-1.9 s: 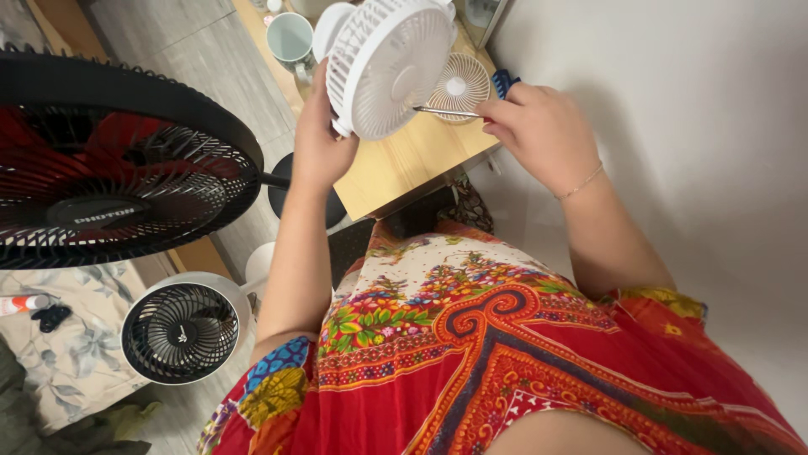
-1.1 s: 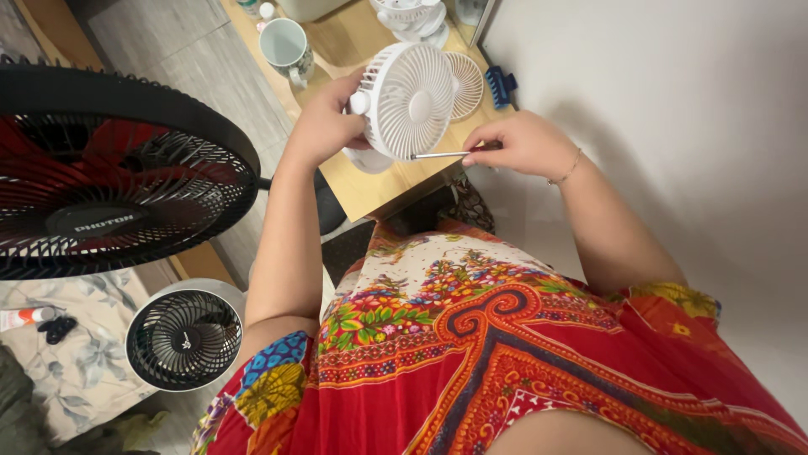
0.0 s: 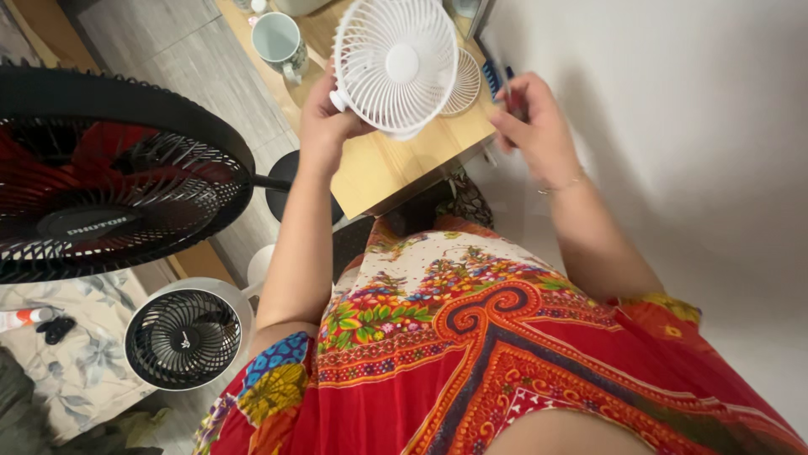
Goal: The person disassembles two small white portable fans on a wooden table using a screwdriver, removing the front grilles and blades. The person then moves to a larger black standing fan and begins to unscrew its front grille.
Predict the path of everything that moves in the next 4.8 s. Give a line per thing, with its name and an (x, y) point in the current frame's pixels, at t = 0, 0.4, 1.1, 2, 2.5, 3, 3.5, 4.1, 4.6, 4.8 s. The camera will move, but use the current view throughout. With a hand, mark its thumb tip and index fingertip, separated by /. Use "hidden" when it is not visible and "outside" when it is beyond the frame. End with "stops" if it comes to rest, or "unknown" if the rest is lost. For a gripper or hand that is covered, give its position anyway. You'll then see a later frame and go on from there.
small white clip fan: (389, 63) (401, 71) (429, 135) (429, 138) (399, 117) (395, 118) (404, 133) (394, 121) (385, 115) (384, 111)
red-handled screwdriver: (508, 91) (477, 80) (476, 68) (484, 80) (461, 114) (453, 113) (450, 124) (451, 137) (456, 143) (446, 140)
round white fan grille: (401, 61) (426, 65) (444, 149) (439, 154) (414, 125) (419, 126) (427, 148) (417, 132) (410, 124) (410, 119)
left hand: (361, 118)/(346, 59) (414, 149)/(381, 102) (388, 151)/(385, 109) (366, 108)/(407, 119) (352, 107)/(374, 100) (357, 104)/(374, 90) (375, 109)/(393, 99) (367, 117)/(378, 100) (351, 119)/(363, 90) (349, 115)/(363, 89)
right hand: (491, 116)/(504, 102) (450, 102)/(457, 89) (460, 117)/(470, 91) (460, 124)/(477, 98) (464, 122)/(466, 116) (463, 123)/(465, 121) (459, 131)/(462, 134) (456, 146)/(459, 163) (465, 143)/(463, 167) (450, 144)/(451, 164)

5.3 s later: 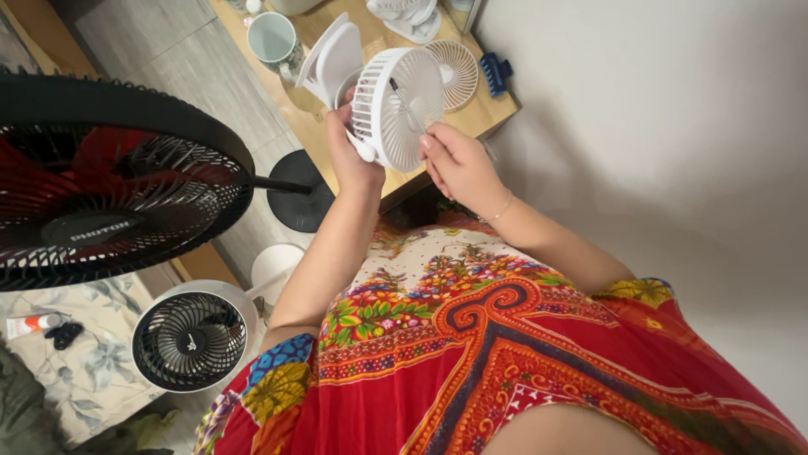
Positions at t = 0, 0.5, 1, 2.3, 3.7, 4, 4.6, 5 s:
small white clip fan: (381, 106) (386, 110) (382, 109) (410, 124) (385, 133) (407, 135) (369, 114) (379, 94)
red-handled screwdriver: (420, 125) (418, 129) (425, 121) (456, 149) (450, 150) (442, 144) (493, 83) (438, 83)
round white fan grille: (415, 110) (418, 114) (409, 114) (431, 136) (403, 150) (423, 157) (392, 124) (402, 105)
left hand: (344, 108)/(359, 88) (345, 114)/(363, 96) (335, 107)/(358, 93) (381, 119)/(395, 102) (360, 107)/(380, 101) (383, 109)/(402, 106) (331, 84)/(349, 82) (341, 75)/(350, 65)
right hand: (425, 141)/(426, 158) (422, 144)/(427, 144) (430, 132)/(436, 133) (438, 128)/(442, 153) (454, 157)/(458, 176) (445, 149)/(450, 170) (481, 132)/(460, 124) (410, 130)/(408, 116)

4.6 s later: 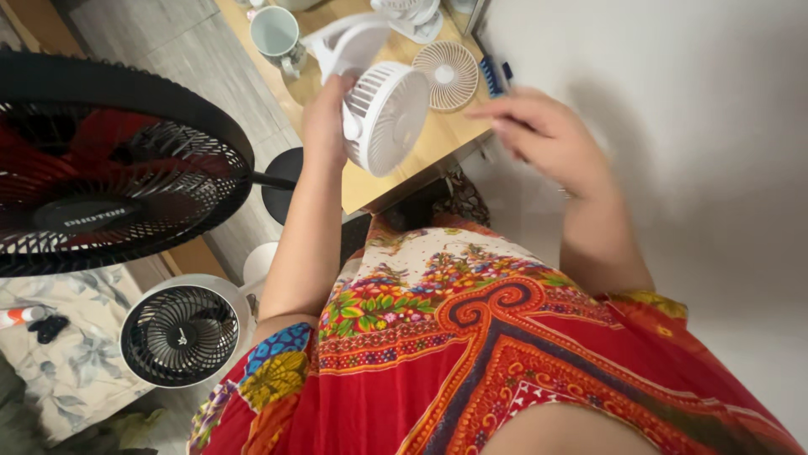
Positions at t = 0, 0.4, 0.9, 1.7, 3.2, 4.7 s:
small white clip fan: (376, 111) (389, 92) (395, 102) (398, 105) (379, 94) (390, 83)
red-handled screwdriver: (504, 86) (450, 83) (437, 103) (458, 78) (454, 95) (441, 155)
round white fan grille: (399, 123) (410, 104) (417, 114) (420, 119) (401, 106) (413, 98)
left hand: (341, 79)/(359, 78) (353, 70)/(362, 61) (364, 72)/(377, 77) (365, 72)/(381, 81) (345, 64)/(357, 74) (355, 63)/(366, 48)
right hand: (490, 134)/(469, 124) (419, 128)/(417, 114) (409, 130)/(415, 114) (424, 114)/(429, 104) (447, 120)/(453, 92) (457, 174)/(432, 143)

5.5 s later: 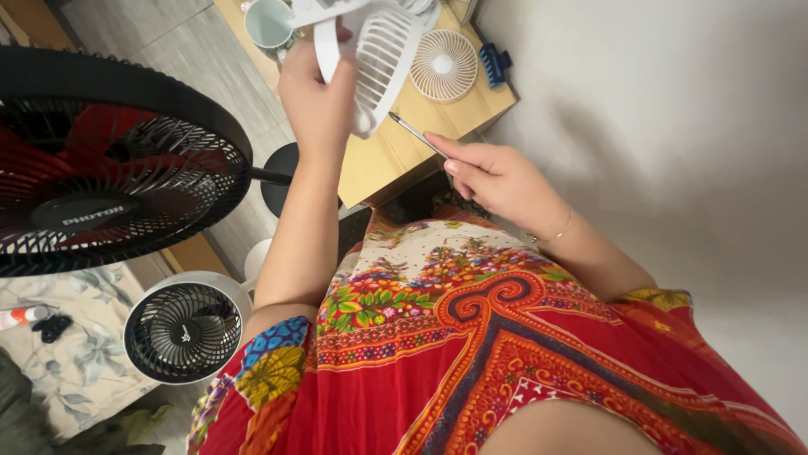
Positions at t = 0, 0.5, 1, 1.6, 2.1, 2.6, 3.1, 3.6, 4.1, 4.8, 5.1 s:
small white clip fan: (376, 63) (381, 89) (404, 96) (386, 65) (417, 87) (421, 110) (410, 165) (413, 157) (395, 152) (406, 162) (416, 186)
red-handled screwdriver: (439, 152) (499, 80) (483, 49) (508, 61) (526, 74) (489, 87) (487, 108) (456, 110) (458, 133) (463, 134) (462, 160)
round white fan grille: (399, 73) (403, 100) (411, 99) (373, 76) (414, 105) (441, 117) (435, 173) (419, 166) (404, 163) (421, 174) (429, 196)
left hand: (346, 58)/(344, 39) (336, 49)/(357, 44) (327, 34)/(392, 60) (313, 64)/(345, 40) (348, 101)/(359, 41) (416, 148)/(375, 100) (405, 210)/(372, 155) (383, 141)/(388, 110) (375, 137)/(376, 100) (394, 158)/(396, 115) (404, 185)/(417, 128)
right hand: (449, 168)/(426, 135) (479, 102)/(484, 84) (459, 74)/(469, 66) (489, 88)/(491, 86) (492, 97)/(497, 70) (474, 107)/(464, 83) (463, 128)/(463, 118) (443, 131)/(436, 114) (467, 141)/(461, 131) (472, 142)/(487, 149) (466, 163)/(483, 182)

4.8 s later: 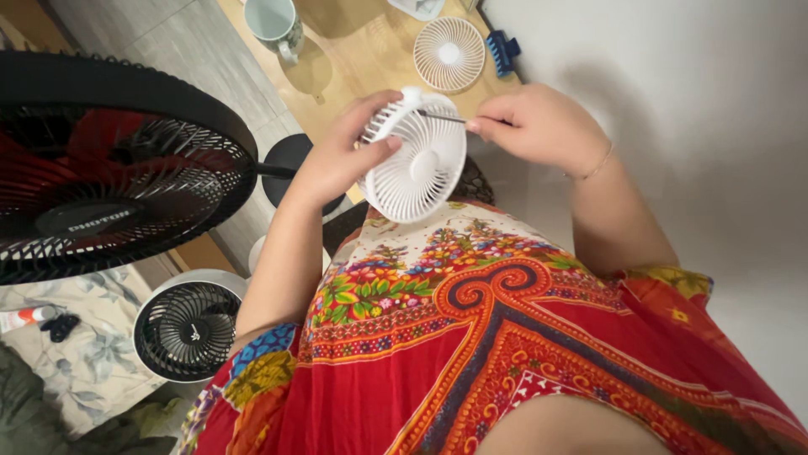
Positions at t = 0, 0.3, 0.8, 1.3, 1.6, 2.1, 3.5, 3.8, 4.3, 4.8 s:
small white clip fan: (407, 152) (417, 176) (401, 184) (405, 189) (410, 186) (413, 188) (413, 181) (408, 183) (407, 182) (408, 170)
red-handled screwdriver: (465, 121) (465, 149) (453, 156) (436, 165) (449, 163) (450, 165) (431, 187) (434, 186) (456, 177) (489, 132)
round white fan grille: (422, 164) (432, 187) (431, 192) (419, 201) (425, 198) (429, 200) (429, 183) (430, 184) (436, 181) (427, 161)
left hand: (394, 148)/(395, 103) (404, 176)/(417, 117) (392, 133)/(408, 119) (435, 138)/(424, 140) (441, 139)/(431, 140) (433, 139)/(426, 143) (392, 143)/(386, 148) (393, 149)/(404, 135) (404, 150)/(421, 143) (403, 167)/(409, 156)
right hand: (474, 129)/(490, 136) (469, 152)/(486, 170) (459, 160)/(470, 172) (442, 170)/(463, 176) (450, 170)/(470, 172) (453, 168)/(468, 177) (438, 187)/(442, 208) (439, 193)/(445, 206) (452, 182)/(458, 193) (463, 139)/(465, 134)

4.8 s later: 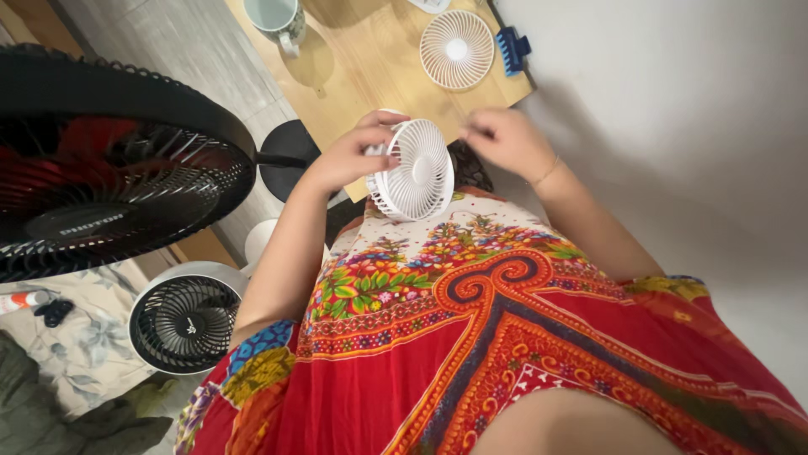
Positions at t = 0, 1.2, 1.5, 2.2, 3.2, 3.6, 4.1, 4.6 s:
small white clip fan: (401, 169) (382, 132) (371, 99) (376, 99) (397, 95) (408, 84) stops
red-handled screwdriver: (485, 131) (510, 66) (509, 63) hidden hidden hidden hidden hidden
round white fan grille: (420, 169) (460, 55) (461, 42) stops
left hand: (397, 166)/(403, 155) (349, 141)/(360, 119) (343, 128)/(336, 99) (332, 98)/(345, 91) (364, 81)/(367, 75) (363, 85)/(358, 69) (385, 104)/(390, 71) (382, 83)/(407, 92)
right hand: (458, 138)/(460, 133) (490, 62)/(492, 63) (491, 61)/(496, 59) (434, 102)/(430, 94) (396, 127)/(384, 91) (406, 110)/(403, 83) (410, 102)/(419, 70) (400, 112)/(395, 87)

